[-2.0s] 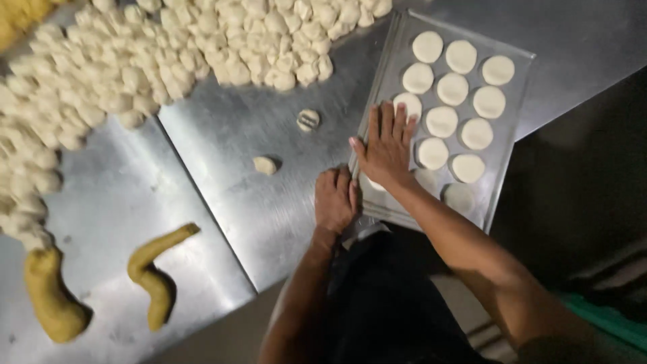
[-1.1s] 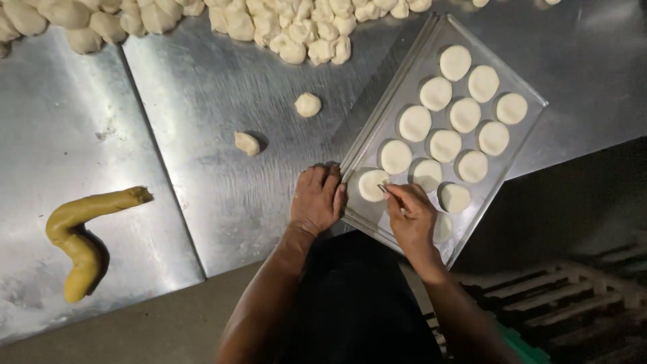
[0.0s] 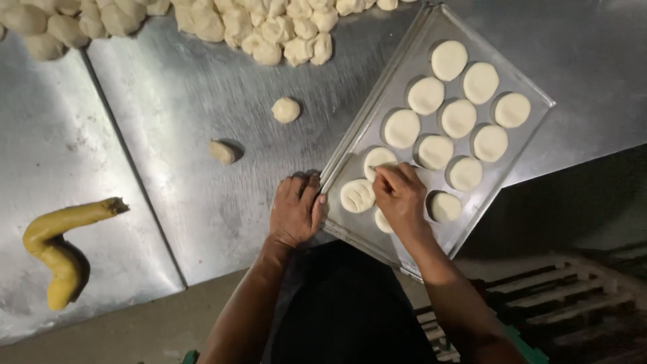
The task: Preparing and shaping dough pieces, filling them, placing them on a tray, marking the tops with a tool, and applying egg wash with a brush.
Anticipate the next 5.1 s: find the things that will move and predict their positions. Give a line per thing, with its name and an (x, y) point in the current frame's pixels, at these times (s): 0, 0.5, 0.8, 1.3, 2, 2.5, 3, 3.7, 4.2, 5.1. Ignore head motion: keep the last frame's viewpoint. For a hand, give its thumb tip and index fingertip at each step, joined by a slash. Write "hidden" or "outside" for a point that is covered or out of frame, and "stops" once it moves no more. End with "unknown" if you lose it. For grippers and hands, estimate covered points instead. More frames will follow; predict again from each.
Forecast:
razor blade: (374, 169) (406, 137) (401, 117) (427, 88) (453, 51) (421, 134) (390, 212) (413, 184) (428, 148) (451, 108)
left hand: (322, 197)/(317, 175) (321, 193)/(315, 171) (320, 192)/(313, 170) (322, 194)/(316, 171) (321, 194)/(315, 172) (313, 187)/(307, 166) (318, 190)/(313, 171) (313, 191)/(309, 171) (309, 190)/(304, 170) (307, 190)/(303, 169)
right hand: (381, 176)/(380, 170) (407, 144)/(405, 138) (412, 129)/(410, 124) (434, 93)/(433, 85) (459, 55)/(457, 49) (451, 124)/(450, 119) (391, 212)/(390, 207) (418, 185)/(418, 181) (435, 152)/(437, 144) (456, 121)/(456, 118)

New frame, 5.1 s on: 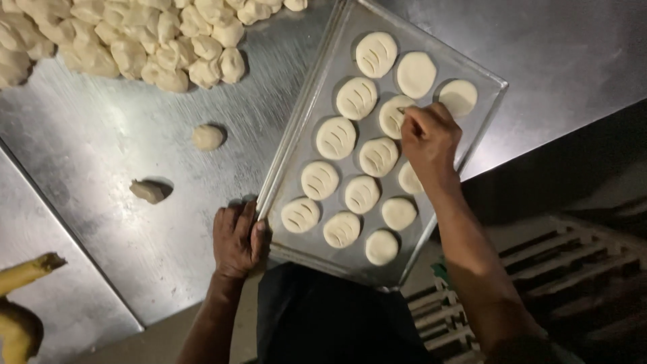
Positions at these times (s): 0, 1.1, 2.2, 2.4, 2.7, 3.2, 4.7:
razor blade: (401, 110) (409, 210) (398, 212) (402, 204) (420, 182) (424, 161) (464, 68)
left hand: (261, 220)/(254, 199) (258, 206)/(250, 187) (256, 215)/(248, 194) (253, 217)/(245, 198) (252, 218)/(245, 199) (251, 217)/(244, 198) (246, 206)/(240, 188)
right hand: (410, 123)/(408, 122) (414, 213)/(413, 207) (398, 209)/(397, 204) (406, 202)/(406, 196) (422, 188)/(424, 183) (427, 173)/(429, 168) (460, 81)/(459, 74)

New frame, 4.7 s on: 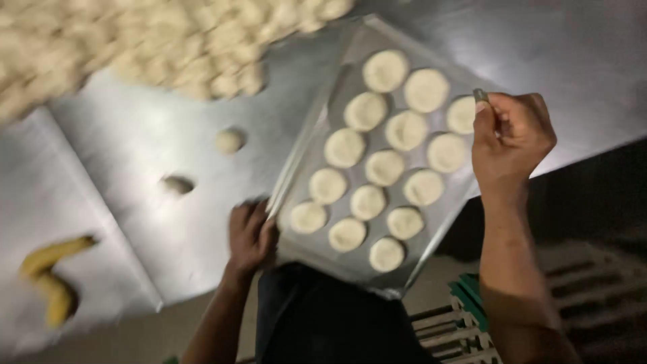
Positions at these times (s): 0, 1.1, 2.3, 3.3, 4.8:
razor blade: (480, 97) (204, 140) stops
red plastic dipper: hidden outside (160, 282) (164, 291) (153, 308)
yellow-handled pastry brush: hidden outside (225, 216) (239, 193) (465, 49)
left hand: (271, 221)/(266, 204) outside (198, 333)/(196, 329) (196, 325)/(200, 310) outside
right hand: (478, 108)/(476, 102) (197, 255)/(190, 250) (146, 341)/(125, 326) (176, 306)/(164, 285) (467, 64)/(471, 59)

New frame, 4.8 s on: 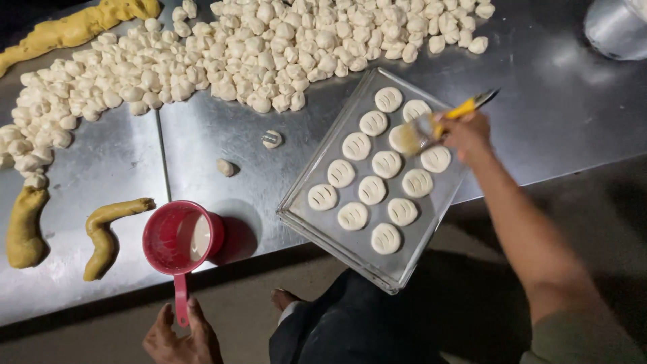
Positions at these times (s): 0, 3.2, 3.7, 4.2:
red plastic dipper: (180, 239) hidden hidden (135, 224)
yellow-handled pastry brush: (443, 121) (434, 228) (379, 230) (259, 203)
right hand: (437, 118)/(441, 117) (408, 213)/(412, 211) (358, 221)/(363, 215) (203, 198)/(206, 186)

